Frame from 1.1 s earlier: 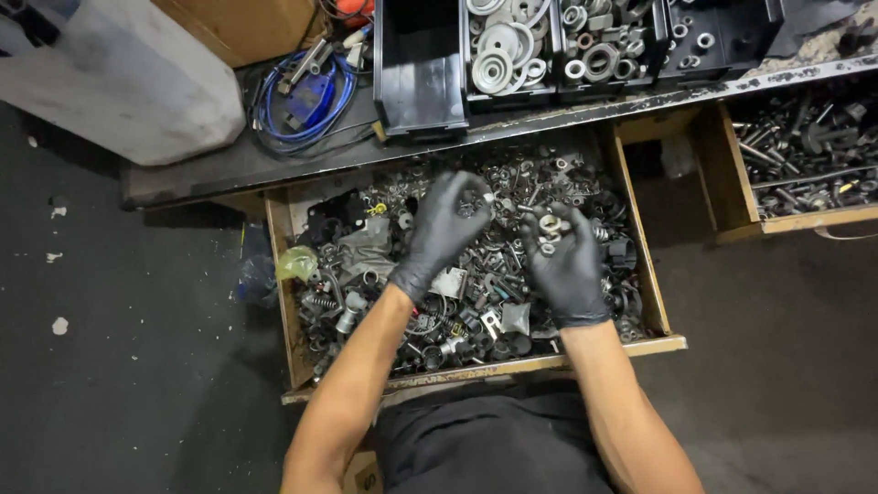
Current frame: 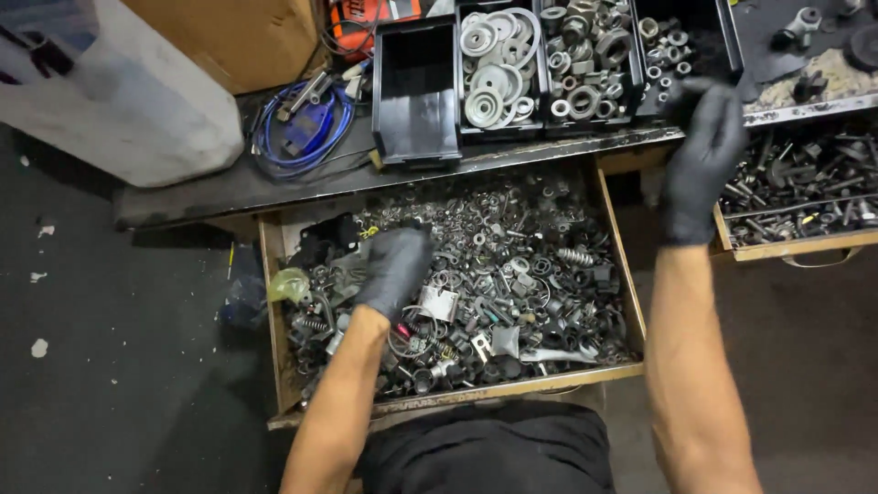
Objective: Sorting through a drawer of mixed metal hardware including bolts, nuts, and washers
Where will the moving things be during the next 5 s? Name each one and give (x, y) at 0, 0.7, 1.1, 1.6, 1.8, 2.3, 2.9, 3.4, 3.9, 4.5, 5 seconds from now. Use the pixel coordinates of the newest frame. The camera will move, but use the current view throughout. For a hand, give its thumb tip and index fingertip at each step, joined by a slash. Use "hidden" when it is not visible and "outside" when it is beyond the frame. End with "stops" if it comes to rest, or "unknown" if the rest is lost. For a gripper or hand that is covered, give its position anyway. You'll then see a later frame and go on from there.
few small steel nuts: hidden hidden hidden hidden (559, 241) (555, 238) (564, 249) hidden hidden (549, 259) hidden
left hand: (400, 242)/(382, 267) (448, 249)/(462, 231) (433, 257)/(433, 260) (478, 244)/(479, 239) (492, 237)/(490, 233) (473, 243)/(472, 240) (483, 240)/(475, 234) (507, 228)/(504, 217) (495, 201)/(488, 203) (515, 241)/(519, 222) (540, 266)/(547, 257)
right hand: (713, 92)/(684, 87) (479, 230)/(483, 222) (487, 225)/(490, 207) (571, 202)/(554, 222) (575, 205)/(557, 216) (567, 205)/(551, 208) (579, 221)/(559, 220) (579, 223)/(565, 259) (588, 237)/(576, 269) (575, 230)/(534, 227) (660, 143)/(638, 192)

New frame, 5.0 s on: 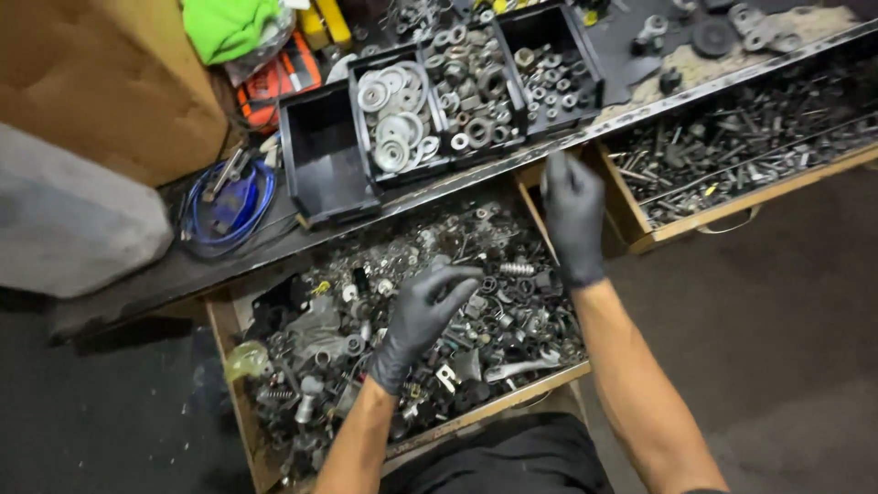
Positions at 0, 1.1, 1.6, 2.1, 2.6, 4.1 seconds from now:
left hand: (476, 284)/(482, 274) (406, 308)/(384, 284) (392, 354)/(375, 329) (375, 364)/(363, 339) (376, 364)/(368, 346) (412, 333)/(398, 334)
right hand: (550, 152)/(545, 198) (416, 304)/(405, 286) (365, 310)/(360, 297) (396, 315)/(404, 302) (359, 299)/(366, 292) (486, 230)/(488, 227)

